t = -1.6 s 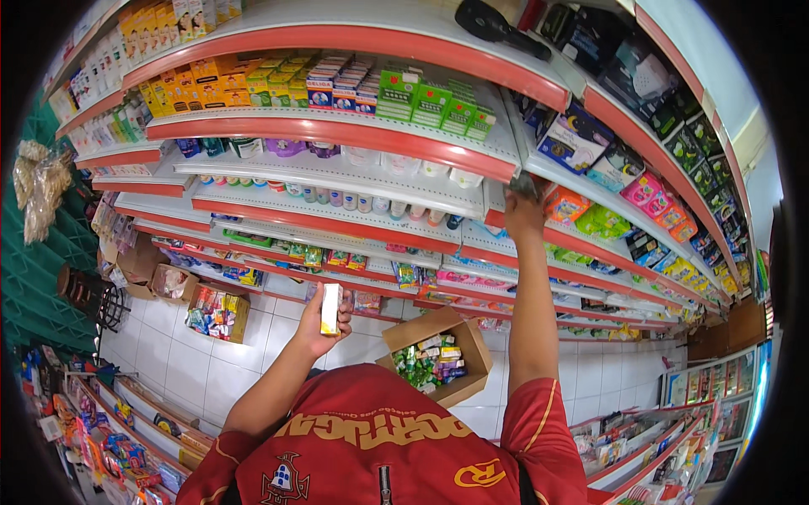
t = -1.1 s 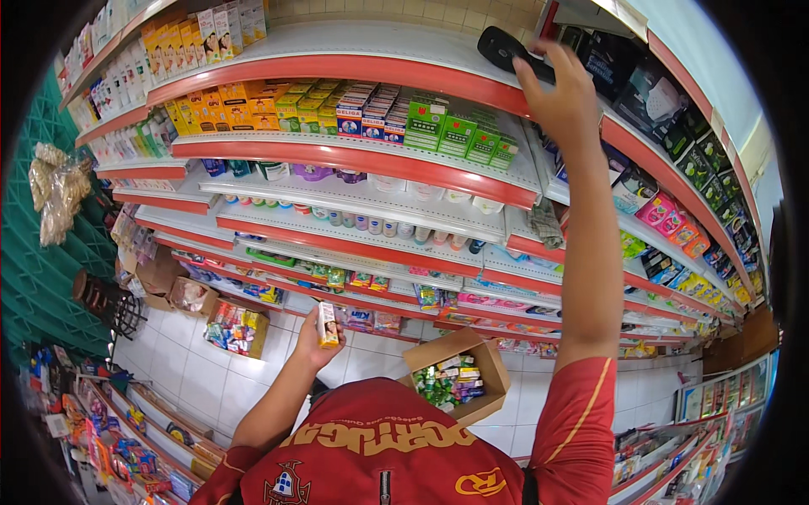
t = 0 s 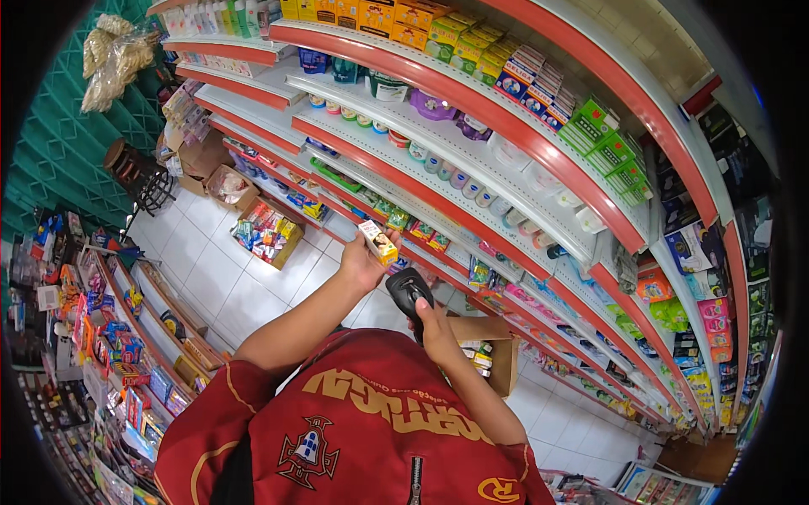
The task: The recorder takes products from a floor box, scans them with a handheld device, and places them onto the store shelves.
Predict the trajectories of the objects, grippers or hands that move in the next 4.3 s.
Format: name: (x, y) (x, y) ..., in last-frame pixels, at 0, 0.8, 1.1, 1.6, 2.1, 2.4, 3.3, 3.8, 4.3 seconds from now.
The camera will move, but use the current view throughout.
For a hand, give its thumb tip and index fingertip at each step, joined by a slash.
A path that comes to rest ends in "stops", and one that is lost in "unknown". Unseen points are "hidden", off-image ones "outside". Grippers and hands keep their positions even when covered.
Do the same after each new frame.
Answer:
black handheld barcode scanner: (411, 294) (541, 270) (729, 162) (679, 109) stops
small white and yellow product carton: (378, 242) (387, 247) (388, 245) (365, 246) (401, 178) (438, 48) outside outside hidden
left hand: (355, 231)/(382, 227) (363, 227)/(393, 229) (367, 219)/(395, 228) (359, 224)/(378, 232) (400, 190)/(405, 162) (425, 78)/(430, 30) outside stops
right hand: (421, 299)/(410, 295) (546, 320)/(551, 260) (708, 192)/(733, 159) (680, 130)/(691, 113) (659, 98)/(678, 73) (468, 92)/(474, 47) outside outside outside

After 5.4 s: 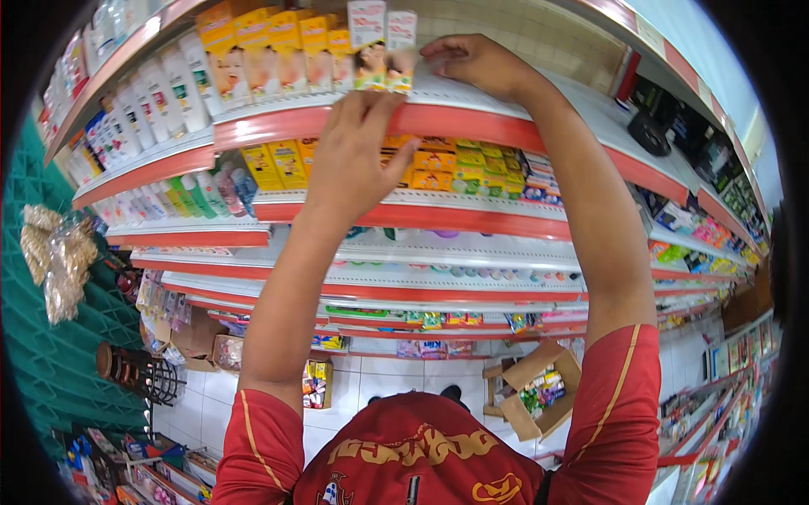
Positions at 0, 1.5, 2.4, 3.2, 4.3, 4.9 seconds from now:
grey checked cloth: (628, 247) (628, 247) (628, 247) (628, 247) (620, 237) (520, 375)
small white and yellow product carton: hidden hidden hidden (517, 393) (456, 412) (477, 401)
left hand: (415, 141)/(404, 98) (470, 423)/(467, 413) (465, 426)/(454, 421) (526, 387)/(522, 385) (450, 394)/(460, 394) (466, 381)/(479, 375)
right hand: (443, 74)/(426, 60) (539, 396)/(539, 398) (520, 387)/(524, 379) (529, 395)/(525, 384) (617, 247)/(622, 247) (520, 388)/(519, 374)

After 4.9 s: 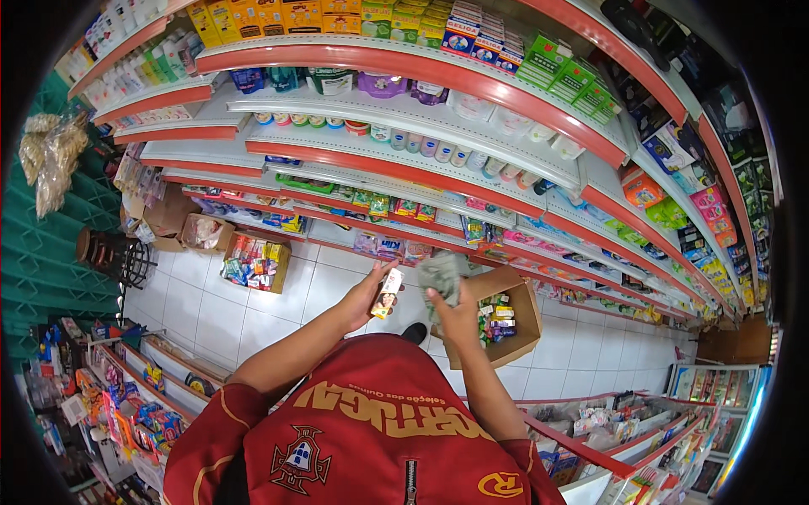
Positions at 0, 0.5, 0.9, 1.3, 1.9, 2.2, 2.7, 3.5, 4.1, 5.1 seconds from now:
black handheld barcode scanner: (631, 28) (631, 28) (631, 28) (631, 28) (631, 28) (631, 28) (631, 28) (538, 144) (401, 296) (452, 272)
grey checked cloth: (441, 275) (394, 300) (387, 281) (504, 249) (611, 170) (608, 173) stops
small white and yellow product carton: (387, 293) (379, 262) (393, 252) (388, 264) (394, 278) (387, 280) (385, 267) (340, 269) (356, 274) (365, 277)
left hand: (375, 263)/(398, 265) (376, 248)/(387, 246) (383, 246)/(411, 243) (384, 246)/(405, 244) (389, 262)/(404, 256) (379, 267)/(393, 260) (378, 252)/(392, 253) (323, 252)/(337, 252) (340, 253)/(344, 261) (350, 254)/(353, 259)
right hand: (438, 291)/(440, 274) (408, 314)/(407, 290) (404, 302)/(396, 277) (511, 269)/(520, 250) (620, 182)/(625, 177) (590, 177)/(598, 167) (657, 87)/(660, 82) (540, 186)/(549, 126) (405, 309)/(410, 286) (475, 269)/(452, 274)

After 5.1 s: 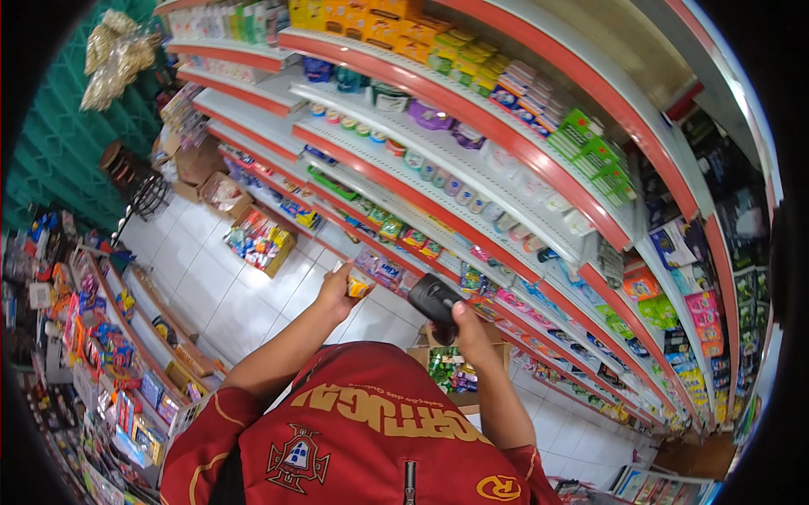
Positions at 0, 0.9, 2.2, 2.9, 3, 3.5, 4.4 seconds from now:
black handheld barcode scanner: (436, 303) (660, 109) (657, 94) stops
small white and yellow product carton: (356, 285) (370, 276) outside outside outside outside hidden
left hand: (350, 259)/(351, 266) (364, 259)/(378, 264) outside outside stops
right hand: (457, 305)/(436, 306) (652, 109)/(665, 110) outside outside outside outside outside

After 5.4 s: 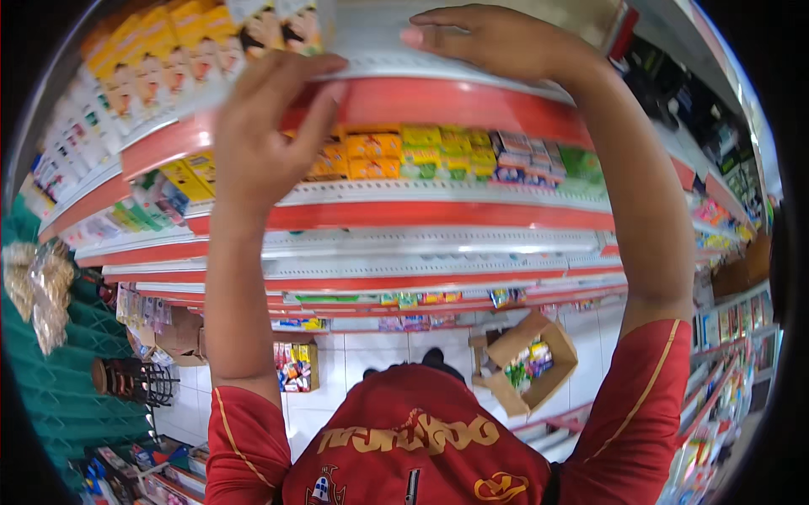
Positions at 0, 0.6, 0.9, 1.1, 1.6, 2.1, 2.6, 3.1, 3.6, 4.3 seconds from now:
left hand: (344, 87)/(344, 67) (294, 79)/(285, 54) (452, 242)/(408, 208) (497, 368)/(505, 340) (440, 419)/(433, 404) (449, 420)/(439, 408) (458, 417)/(449, 407) (543, 390)/(538, 377) (497, 383)/(494, 380) (443, 414)/(434, 416)
right hand: (427, 42)/(433, 20) (485, 396)/(484, 393) (497, 420)/(497, 423) (514, 409)/(513, 413) (510, 395)/(508, 398) (503, 393)/(507, 392) (518, 388)/(517, 387) (556, 372)/(558, 369) (522, 384)/(527, 382) (510, 405)/(509, 400)

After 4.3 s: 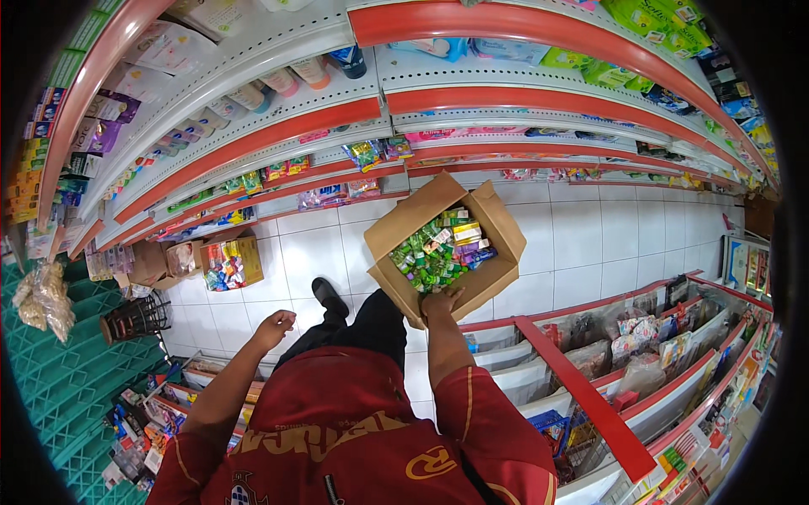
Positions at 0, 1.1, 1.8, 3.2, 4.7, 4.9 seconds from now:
grey checked cloth: (478, 3) (478, 3) (421, 141) (335, 198) (180, 23) (180, 23)
small white and yellow product carton: hidden (307, 274) (214, 307) (225, 303) (206, 308) (189, 293)
left hand: (295, 317)/(296, 318) (314, 286)/(308, 261) (202, 291)/(220, 280) (216, 287)/(223, 279) (188, 309)/(194, 293) (176, 300)/(184, 284)
right hand: (428, 303)/(432, 295) (408, 26)/outside (349, 199)/(359, 153) (314, 266)/(306, 239) unknown

